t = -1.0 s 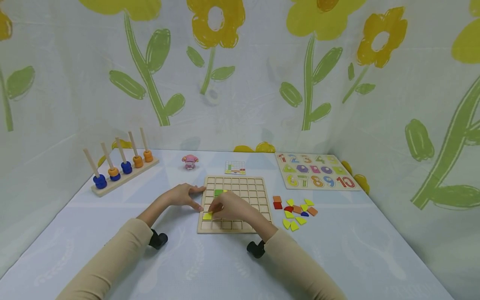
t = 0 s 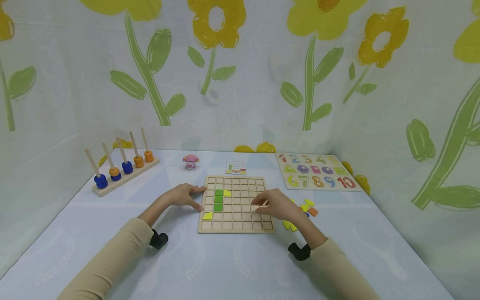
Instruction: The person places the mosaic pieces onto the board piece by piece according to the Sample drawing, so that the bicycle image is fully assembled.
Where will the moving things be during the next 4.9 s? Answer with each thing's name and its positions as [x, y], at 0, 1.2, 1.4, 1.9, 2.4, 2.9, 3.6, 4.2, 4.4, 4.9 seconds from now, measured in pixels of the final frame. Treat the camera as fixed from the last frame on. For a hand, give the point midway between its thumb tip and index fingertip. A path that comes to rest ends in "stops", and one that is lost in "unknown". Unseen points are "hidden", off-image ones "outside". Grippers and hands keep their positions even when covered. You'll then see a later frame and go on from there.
yellow quarter-circle mosaic piece: hidden [290, 202] [290, 202] [290, 201] [289, 200] [286, 197] [270, 200] [246, 202] [237, 206] [221, 213]
right hand: [252, 210] [287, 203] [288, 203] [287, 203] [287, 202] [283, 197] [268, 198] [244, 201] [234, 205] [217, 212]

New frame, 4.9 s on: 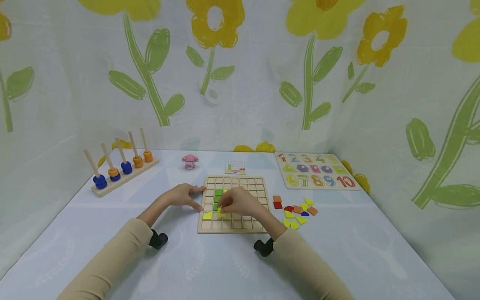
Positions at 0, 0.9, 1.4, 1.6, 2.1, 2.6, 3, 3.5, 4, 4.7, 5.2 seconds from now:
yellow quarter-circle mosaic piece: [287, 223] [287, 223] [287, 223] [287, 223] [287, 223] [287, 223] [287, 223] [286, 223] [285, 223] [285, 222] [273, 216]
right hand: [217, 212] [213, 216] [214, 216] [216, 217] [224, 216] [251, 214] [274, 215] [283, 225] [283, 227] [282, 226] [270, 221]

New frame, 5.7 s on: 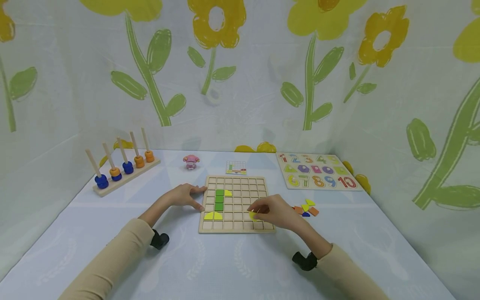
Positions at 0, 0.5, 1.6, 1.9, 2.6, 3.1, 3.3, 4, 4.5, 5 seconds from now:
yellow quarter-circle mosaic piece: [252, 215] [228, 220] [207, 222] stops
right hand: [250, 216] [225, 221] [204, 224] [204, 226] [205, 226] [206, 225] [209, 224] [240, 225] [271, 226] [291, 230]

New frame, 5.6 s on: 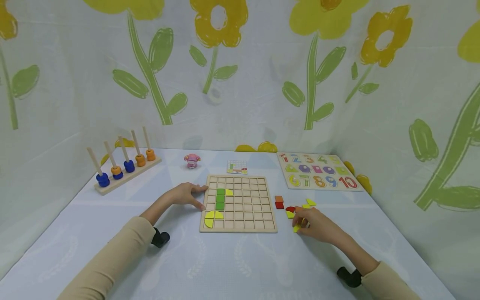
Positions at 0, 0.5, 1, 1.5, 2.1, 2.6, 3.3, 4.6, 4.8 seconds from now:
yellow quarter-circle mosaic piece: [296, 228] [297, 228] [290, 225] [272, 224] [247, 226] [233, 224] [220, 222] stops
right hand: [294, 231] [294, 231] [287, 229] [268, 227] [242, 229] [230, 226] [217, 222] [221, 224] [224, 224]

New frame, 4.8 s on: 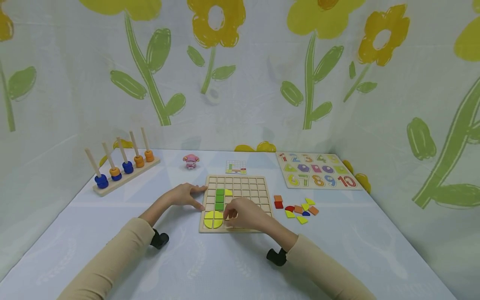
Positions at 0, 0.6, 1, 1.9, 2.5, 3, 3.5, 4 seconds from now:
orange square mosaic piece: [299, 209] [299, 209] [299, 209] [299, 209] [298, 209] [297, 208] [282, 206] [266, 207]
right hand: [223, 224] [244, 225] [265, 220] [295, 211] [294, 211] [293, 210] [278, 207] [261, 209]

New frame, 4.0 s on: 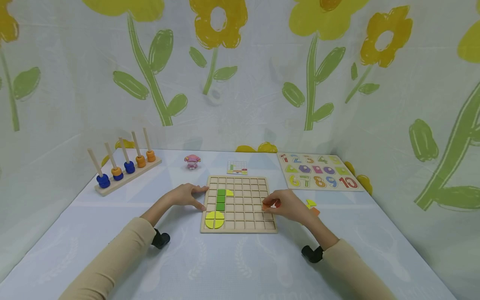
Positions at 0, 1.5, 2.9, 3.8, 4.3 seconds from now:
orange square mosaic piece: [267, 208] [229, 214] stops
right hand: [262, 209] [224, 218] [257, 196] [276, 199] [277, 200]

